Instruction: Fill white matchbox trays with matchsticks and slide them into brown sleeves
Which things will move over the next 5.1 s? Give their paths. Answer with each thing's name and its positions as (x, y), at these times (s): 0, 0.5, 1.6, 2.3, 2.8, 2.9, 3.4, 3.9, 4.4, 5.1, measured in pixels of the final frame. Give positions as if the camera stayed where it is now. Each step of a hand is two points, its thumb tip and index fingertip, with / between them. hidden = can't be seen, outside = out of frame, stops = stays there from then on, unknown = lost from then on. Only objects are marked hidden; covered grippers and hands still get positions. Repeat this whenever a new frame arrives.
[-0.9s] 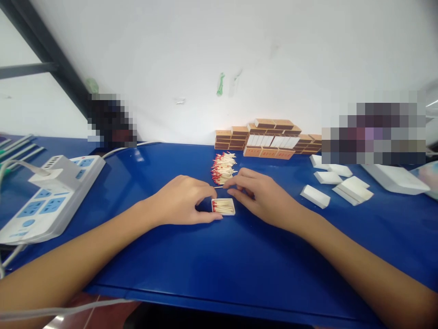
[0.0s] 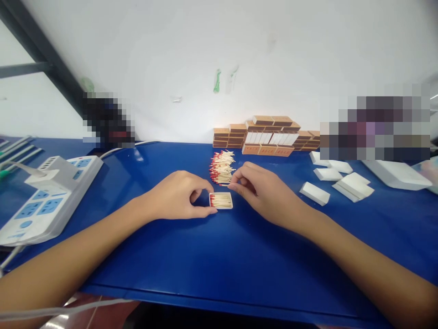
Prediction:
white matchbox tray: (221, 200) (223, 203) (221, 181) (221, 176) hidden hidden hidden hidden hidden hidden
brown matchbox sleeve: hidden hidden hidden (243, 171) (225, 193) (224, 201) (215, 126) (221, 125) stops
white matchbox tray: (315, 193) (315, 193) (315, 193) (315, 193) (315, 193) (315, 193) (309, 192) (303, 191) (246, 207) (237, 209)
red-tipped matchstick: (225, 185) (221, 196) hidden hidden hidden hidden hidden hidden hidden hidden
left hand: (215, 210)/(213, 199) (218, 214)/(214, 204) (215, 193)/(212, 180) (216, 188)/(215, 173) (225, 214)/(221, 179) (228, 227)/(227, 180) (212, 135)/(210, 127) (222, 146)/(221, 137) (244, 227)/(237, 198) (232, 219)/(232, 204)
right hand: (233, 185)/(237, 190) (227, 197)/(227, 201) unknown

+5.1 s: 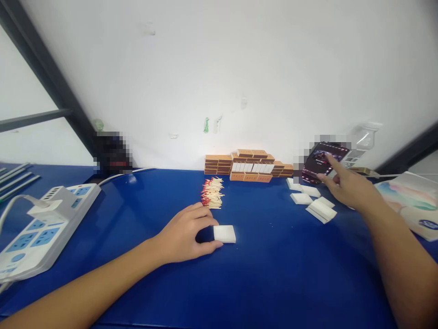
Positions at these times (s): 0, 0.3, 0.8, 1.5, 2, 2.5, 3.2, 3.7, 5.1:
white matchbox tray: (224, 234) (223, 232) (223, 236) (224, 249) (222, 245) (221, 240) (215, 225) stops
small bunch of matchsticks: hidden hidden hidden (213, 208) (212, 213) (216, 212) (223, 205) (222, 209) (225, 212)
left hand: (221, 244)/(221, 230) (220, 243)/(220, 228) (219, 247)/(219, 233) (219, 261)/(217, 245) (218, 257)/(217, 241) (218, 252)/(215, 237) (211, 234)/(210, 222) stops

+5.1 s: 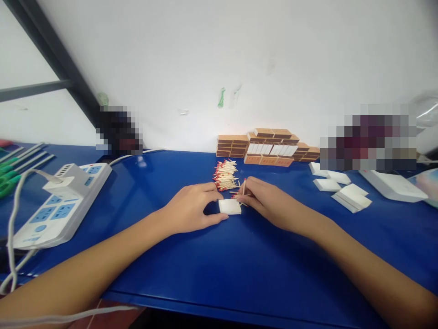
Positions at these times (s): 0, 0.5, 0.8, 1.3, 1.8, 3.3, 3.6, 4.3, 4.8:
white matchbox tray: (230, 207) (230, 207) (230, 207) (231, 209) (234, 216) (232, 204) (232, 204) (231, 209) (232, 211)
small bunch of matchsticks: (239, 195) (230, 205) hidden hidden hidden hidden hidden hidden hidden
right hand: (239, 196)/(246, 201) (238, 202)/(240, 201) (242, 201)/(241, 202) (241, 199)/(241, 203) (243, 200)/(247, 203) (241, 187)/(243, 191) (234, 196)/(235, 200) (244, 199)/(246, 201) (247, 197)/(251, 202)

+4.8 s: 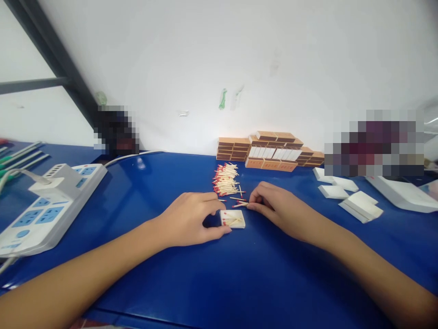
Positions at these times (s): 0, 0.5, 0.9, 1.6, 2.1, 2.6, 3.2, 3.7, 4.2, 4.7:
white matchbox tray: (233, 218) (233, 219) (232, 219) (235, 222) (232, 213) (230, 208) (233, 217) stops
few red-tipped matchsticks: (241, 206) (241, 207) (233, 216) hidden hidden hidden hidden hidden hidden hidden
left hand: (229, 230)/(226, 215) (229, 229)/(225, 216) (229, 229)/(226, 216) (230, 233)/(228, 219) (228, 223)/(225, 209) (229, 217)/(227, 204) (227, 227)/(225, 214) (228, 228)/(224, 217) (228, 228)/(225, 215) (228, 226)/(224, 213)
right hand: (248, 203)/(253, 209) (246, 205)/(250, 210) (243, 210)/(241, 215) (239, 198)/(241, 203) (244, 199)/(236, 198) (236, 203)/(234, 206) (255, 196)/(256, 199) (252, 204)/(254, 210) (249, 205)/(253, 209) (249, 202)/(252, 208)

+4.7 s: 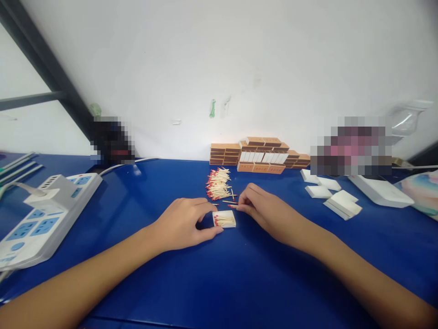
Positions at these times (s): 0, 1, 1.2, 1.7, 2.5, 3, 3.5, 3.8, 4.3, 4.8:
white matchbox tray: (224, 218) (227, 226) (228, 230) (226, 223) (224, 215) (223, 209) (223, 207) (223, 208) (223, 209) (226, 217)
left hand: (220, 228)/(217, 216) (222, 237)/(220, 223) (224, 242)/(221, 228) (222, 234)/(220, 222) (219, 224)/(216, 214) (219, 217)/(217, 205) (219, 216)/(218, 204) (219, 217)/(217, 205) (220, 219)/(216, 207) (221, 226)/(219, 212)
right hand: (239, 204)/(242, 210) (237, 205)/(238, 208) (237, 203)/(236, 204) (234, 204)/(236, 206) (233, 203)/(225, 207) (229, 202)/(228, 204) (229, 203)/(228, 206) (231, 200)/(230, 204) (243, 191)/(241, 194) (245, 193)/(243, 196)

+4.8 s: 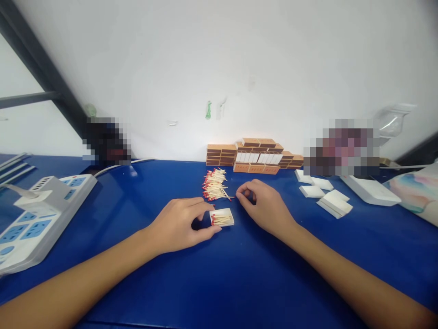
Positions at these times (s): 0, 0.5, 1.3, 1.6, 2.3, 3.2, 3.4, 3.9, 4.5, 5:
red-tipped matchstick: hidden hidden (222, 193) (231, 194) (231, 202) (219, 206) (218, 210) hidden hidden hidden
left hand: (217, 227)/(215, 213) (217, 228)/(216, 213) (218, 232)/(217, 220) (217, 230)/(216, 217) (217, 230)/(216, 217) (216, 219)/(214, 208) (217, 220)/(214, 208) (222, 233)/(212, 223) (218, 231)/(210, 223) (219, 230)/(215, 216)
right hand: (241, 194)/(239, 197) (239, 196)/(237, 198) (225, 197)/(228, 198) (236, 196)/(237, 201) (238, 203)/(229, 203) (223, 204)/(225, 207) (223, 208)/(224, 210) (217, 228)/(214, 231) (220, 219)/(219, 226) (227, 209)/(226, 213)

